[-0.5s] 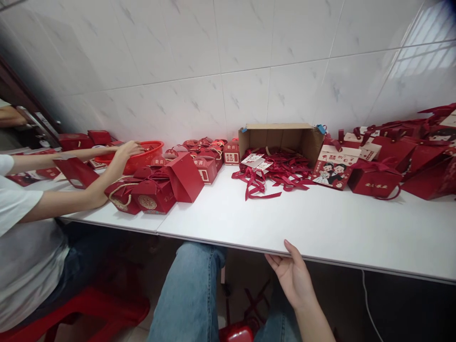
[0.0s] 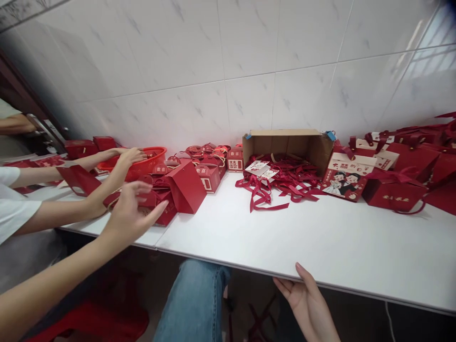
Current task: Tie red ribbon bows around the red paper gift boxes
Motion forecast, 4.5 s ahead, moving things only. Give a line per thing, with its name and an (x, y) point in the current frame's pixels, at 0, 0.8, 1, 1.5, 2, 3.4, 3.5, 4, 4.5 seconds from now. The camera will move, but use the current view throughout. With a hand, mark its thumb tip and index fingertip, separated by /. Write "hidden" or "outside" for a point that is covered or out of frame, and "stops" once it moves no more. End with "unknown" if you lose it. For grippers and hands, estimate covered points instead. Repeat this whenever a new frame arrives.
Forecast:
plain red paper gift box: (186, 187) (248, 183) (248, 188) (250, 190) (243, 190) (237, 196) stops
white card with wedding couple print: (258, 168) (258, 168) (258, 168) (258, 168) (247, 156) (237, 187) stops
left hand: (167, 204)/(151, 189) (241, 173)/(231, 157) (241, 177)/(239, 178) (242, 186)/(241, 186) (235, 180)/(235, 179) (230, 175)/(226, 173) (230, 175)/(225, 173) (233, 175)/(227, 172) (233, 175)/(228, 174)
right hand: (294, 264)/(293, 262) (255, 177)/(257, 163) (254, 179)/(255, 179) (263, 159)/(264, 160) (252, 156)/(261, 147) (241, 176)/(240, 173) (241, 176)/(240, 173) (241, 173)/(236, 171) (241, 172)/(238, 173)

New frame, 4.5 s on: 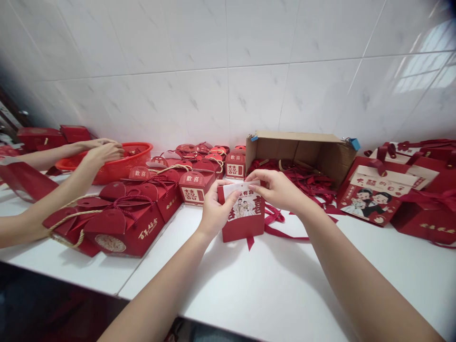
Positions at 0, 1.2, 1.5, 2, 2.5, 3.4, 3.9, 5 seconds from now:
plain red paper gift box: (242, 218) (248, 222) (248, 221) (248, 221) (248, 221) (244, 225) (246, 226) (246, 215)
dark red ribbon strap: hidden hidden hidden hidden hidden (294, 269) (323, 227) (296, 264)
left hand: (240, 191)/(232, 188) (244, 194)/(233, 194) (243, 194)/(231, 194) (241, 195)/(230, 194) (243, 195)/(232, 194) (241, 201)/(232, 185) (248, 212)/(254, 198) (255, 225)/(263, 227)
right hand: (250, 187)/(245, 187) (322, 182)/(323, 178) (325, 176)/(325, 169) (320, 176)/(319, 168) (325, 166)/(323, 162) (276, 215)/(275, 215) (277, 225)/(276, 226) (267, 235)/(271, 231)

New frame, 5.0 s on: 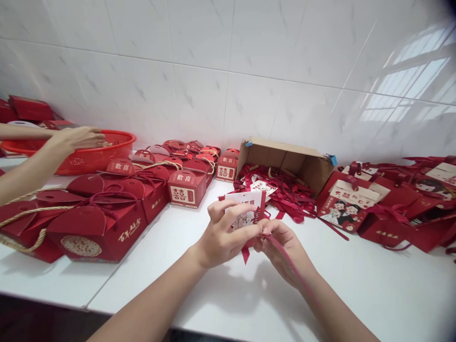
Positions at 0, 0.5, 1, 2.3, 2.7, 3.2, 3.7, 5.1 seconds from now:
plain red paper gift box: (244, 219) (244, 217) (245, 217) (243, 229) stops
dark red ribbon strap: (291, 266) (294, 283) (293, 266) (270, 258) (275, 270) (274, 274) (273, 276) (268, 281)
left hand: (252, 229)/(259, 231) (255, 234)/(263, 235) (254, 227)/(257, 222) (246, 205)/(237, 197) (248, 206)/(240, 200) (247, 207)/(240, 200) (244, 205)/(236, 196) (249, 206)/(237, 191)
right hand: (264, 239)/(267, 235) (261, 245)/(266, 243) (267, 237)/(269, 236) (270, 224)/(270, 225) (266, 228)/(267, 229) (267, 229)/(266, 231) (264, 232)/(264, 234) (259, 238)/(258, 241)

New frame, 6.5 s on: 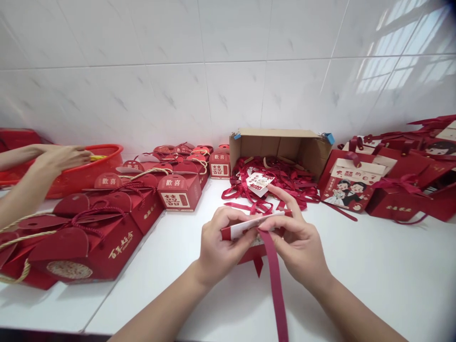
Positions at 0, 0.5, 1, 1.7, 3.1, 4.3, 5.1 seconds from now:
plain red paper gift box: (252, 241) (254, 242) (255, 240) (257, 243) (262, 228) (255, 234) (254, 233)
white card with wedding couple print: (255, 227) (257, 230) (258, 229) (260, 236) (266, 230) (257, 247) (257, 247)
dark red ribbon strap: (276, 282) (287, 281) (282, 278) (306, 278) (250, 298) (238, 260) (249, 282)
left hand: (255, 229)/(250, 222) (257, 233)/(254, 227) (254, 230)/(252, 226) (253, 246)/(261, 237) (246, 260)/(249, 240) (240, 256)/(249, 242) (249, 276)/(263, 269)
right hand: (263, 230)/(259, 232) (270, 230)/(263, 232) (270, 230)/(261, 234) (264, 235)/(275, 208) (271, 238)/(284, 241) (258, 264)/(271, 271) (264, 265)/(274, 272)

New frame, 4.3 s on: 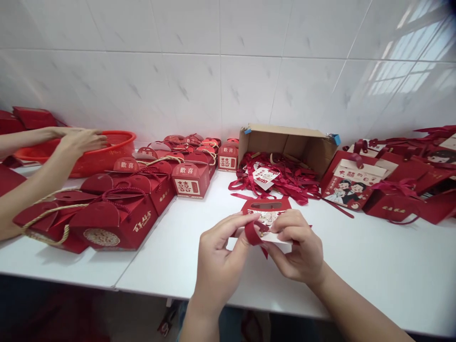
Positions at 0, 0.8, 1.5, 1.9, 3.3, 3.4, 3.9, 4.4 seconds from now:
plain red paper gift box: (265, 215) (265, 214) (268, 214) (268, 214) (274, 212) (272, 214) (261, 227) (256, 226)
white card with wedding couple print: (266, 225) (267, 225) (268, 225) (268, 225) (273, 224) (271, 227) (262, 238) (259, 237)
dark red ribbon strap: (252, 233) (260, 250) (264, 257) (260, 253) (265, 256) (263, 259) (268, 266) (269, 260)
left hand: (253, 230)/(262, 219) (260, 246)/(274, 238) (254, 256)/(275, 240) (240, 237)/(256, 225) (251, 252)/(266, 242) (250, 256)/(264, 246) (257, 248)/(265, 251) (253, 247)/(262, 249)
right hand: (267, 240)/(279, 242) (271, 240)/(282, 243) (272, 239)/(280, 247) (271, 240)/(279, 249) (276, 240)/(285, 252) (276, 243)/(285, 256) (271, 252)/(284, 251) (262, 253)/(259, 243)

